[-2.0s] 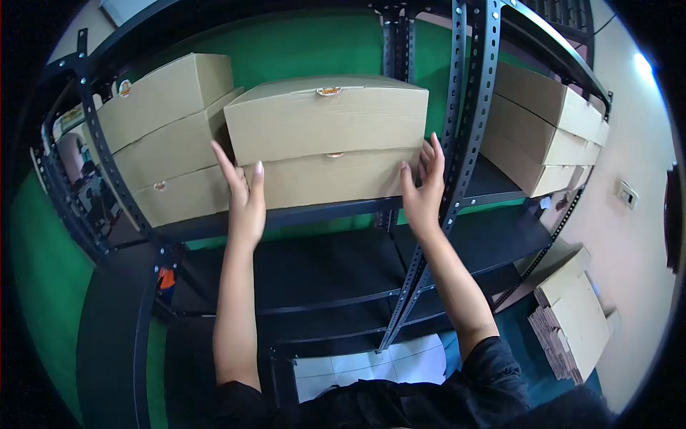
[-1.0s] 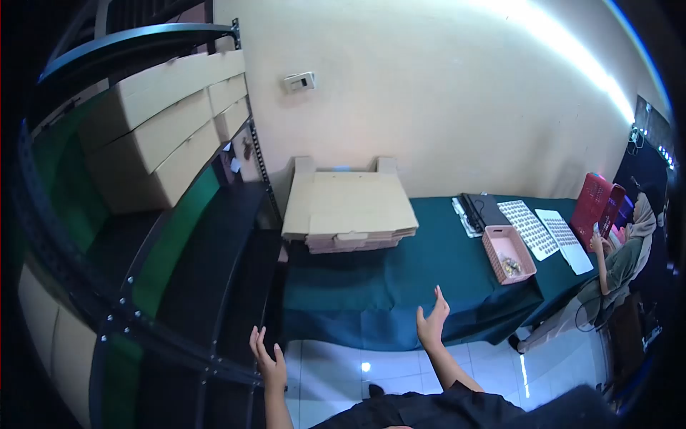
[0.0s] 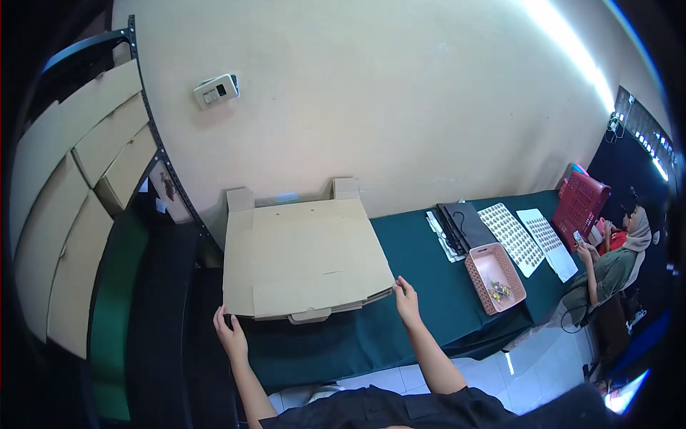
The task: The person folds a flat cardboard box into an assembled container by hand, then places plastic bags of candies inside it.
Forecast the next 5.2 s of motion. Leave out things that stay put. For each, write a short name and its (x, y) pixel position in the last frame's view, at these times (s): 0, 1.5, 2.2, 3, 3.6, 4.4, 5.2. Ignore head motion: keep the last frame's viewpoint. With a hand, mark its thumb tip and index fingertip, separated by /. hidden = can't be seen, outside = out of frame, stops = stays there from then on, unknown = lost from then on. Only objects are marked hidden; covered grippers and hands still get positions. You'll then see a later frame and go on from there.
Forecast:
brown cardboard box with lid: (305, 257) (454, 220) (429, 275) (423, 276) (416, 269) (411, 256) (409, 256)
left hand: (231, 317)/(224, 306) (447, 263)/(433, 247) (395, 319)/(384, 307) (402, 339)/(406, 336) (410, 343)/(412, 339) (412, 346)/(417, 347) (381, 266)/(363, 248)
right hand: (395, 286)/(399, 278) (500, 251)/(500, 247) (484, 276)/(485, 267) (484, 276)/(483, 279) (495, 214)/(482, 210) (442, 238)/(443, 228) (444, 237)/(452, 222)

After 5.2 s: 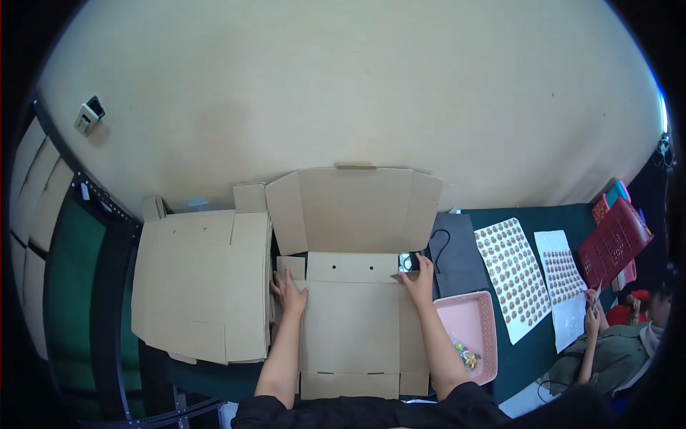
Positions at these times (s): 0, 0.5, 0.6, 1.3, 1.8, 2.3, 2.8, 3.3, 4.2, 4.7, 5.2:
brown cardboard box with lid: (352, 284) (350, 288) (349, 289) (354, 298) (355, 300) (354, 306) (356, 306) (359, 300) (362, 304) (361, 303) (355, 295)
left hand: (307, 293)/(284, 269) (308, 353)/(292, 332) (302, 365)/(270, 348) (308, 391)/(285, 367) (315, 384)/(305, 367) (312, 379)/(301, 357) (312, 382)/(322, 371) (311, 387)/(320, 380) (317, 391)/(315, 372) (315, 390)/(304, 364) (320, 389)/(308, 367)
right hand: (402, 274)/(419, 255) (410, 318)/(429, 290) (408, 325)/(430, 295) (405, 371)/(412, 344) (378, 396)/(375, 374) (372, 399)/(375, 389) (385, 388)/(387, 385) (446, 366)/(436, 360) (430, 375)/(433, 367) (427, 380)/(431, 369) (405, 378)/(423, 362)

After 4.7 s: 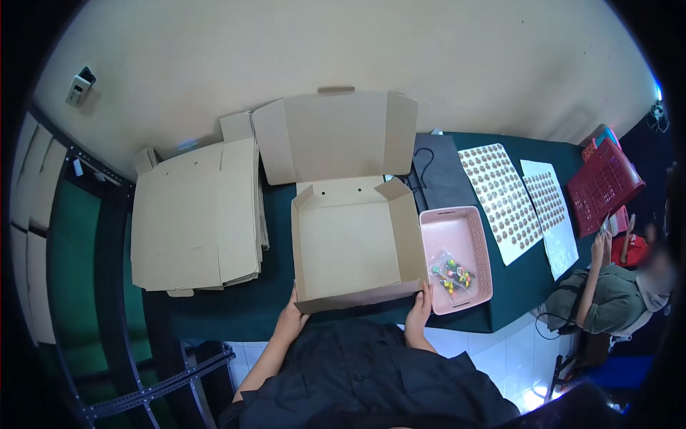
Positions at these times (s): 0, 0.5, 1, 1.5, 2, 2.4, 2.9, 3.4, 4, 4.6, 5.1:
brown cardboard box with lid: (347, 210) (343, 202) (346, 202) (343, 204) (343, 201) (343, 191) (344, 197) (346, 195) stops
clear bag of colorful candies: (451, 273) (451, 273) (451, 273) (451, 273) (451, 273) (451, 273) (451, 273) (447, 271) (377, 255) (363, 261) (357, 262)
left hand: (311, 310)/(298, 283) (315, 308)/(302, 285) (318, 310)/(317, 292) (335, 311)/(334, 302) (305, 269)/(290, 251) (299, 254)/(295, 240) (301, 257)/(297, 246) (308, 272)/(295, 251) (371, 270)/(370, 249) (357, 265)/(354, 256) (347, 264)/(347, 254)
right hand: (421, 294)/(425, 283) (399, 292)/(415, 274) (385, 295)/(378, 289) (375, 301)/(367, 291) (402, 261)/(405, 244) (403, 243)/(406, 227) (401, 249)/(407, 230) (459, 282)/(464, 262) (381, 264)/(384, 243) (371, 264)/(365, 257) (368, 265)/(362, 257)

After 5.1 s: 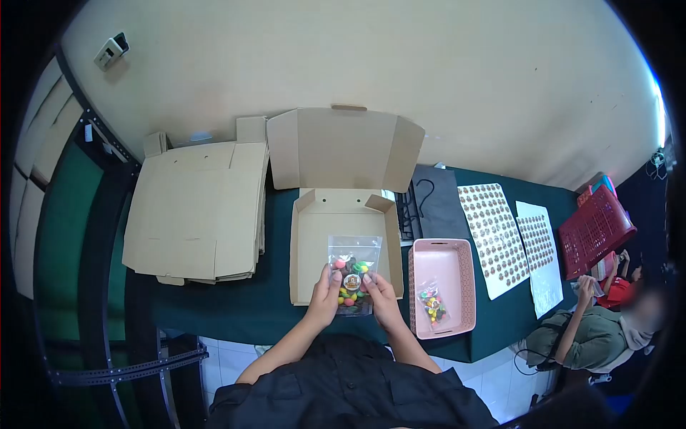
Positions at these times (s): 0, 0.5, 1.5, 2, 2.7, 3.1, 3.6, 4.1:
clear bag of colorful candies: (353, 276) (355, 277) (351, 278) (354, 281) (355, 282) (351, 282) (366, 291) (360, 294)
left hand: (343, 276)/(344, 267) (351, 280)/(347, 268) (343, 280)/(342, 270) (347, 285)/(345, 271) (356, 290)/(348, 275) (339, 281)/(340, 271) (366, 302)/(360, 280) (344, 283)/(353, 276)
right hand: (363, 280)/(357, 273) (361, 281)/(355, 276) (365, 283)/(359, 283) (361, 276)/(356, 281) (361, 282)/(354, 282) (364, 281)/(356, 282) (379, 278)/(375, 272) (381, 287)/(365, 284)

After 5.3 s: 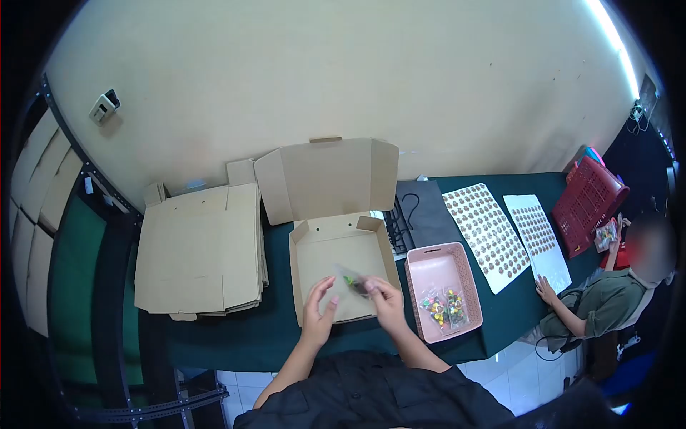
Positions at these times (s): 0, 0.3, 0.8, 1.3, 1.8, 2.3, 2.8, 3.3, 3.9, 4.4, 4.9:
clear bag of colorful candies: (357, 282) (349, 303) (352, 307) (349, 295) (359, 301) (364, 300) (354, 311) (362, 289) (349, 297) (350, 294) (325, 295)
left hand: (337, 298)/(327, 277) (343, 303)/(345, 291) (343, 308)/(347, 287) (341, 300)/(345, 293) (361, 315)/(351, 292) (332, 294)/(331, 279) (343, 302)/(346, 295) (346, 304)/(334, 282) (345, 302)/(339, 285) (351, 304)/(342, 285) (294, 302)/(288, 291)
right hand: (370, 285)/(360, 281) (362, 285)/(368, 271) (368, 285)/(354, 284) (359, 300)/(353, 287) (365, 290)/(360, 288) (370, 286)/(355, 290) (356, 294)/(355, 291) (383, 277)/(371, 279) (353, 301)/(351, 288) (356, 294)/(350, 291) (328, 287)/(328, 286)

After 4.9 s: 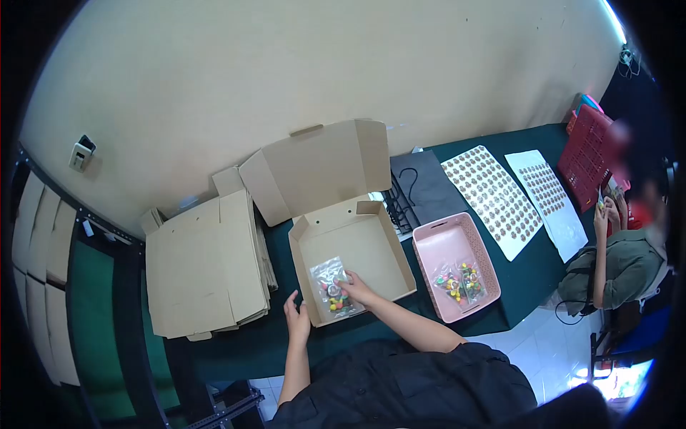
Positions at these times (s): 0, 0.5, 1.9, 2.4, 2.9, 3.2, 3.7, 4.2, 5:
clear bag of colorful candies: (471, 283) (471, 283) (356, 303) (355, 304) (359, 303) (363, 305) (357, 304) (371, 306) (356, 307)
left hand: (303, 303)/(296, 292) (315, 309)/(305, 296) (354, 306)/(352, 293) (352, 307)/(351, 293) (368, 317)/(354, 294) (371, 319)/(357, 295) (348, 305)/(346, 290) (375, 315)/(355, 290) (361, 312)/(350, 290)
right hand: (336, 281)/(337, 279) (371, 279)/(370, 271) (361, 302)/(353, 296) (360, 305)/(354, 301) (365, 301)/(356, 296) (362, 304)/(355, 292) (363, 303)/(355, 292) (376, 286)/(370, 287) (354, 297)/(353, 277)

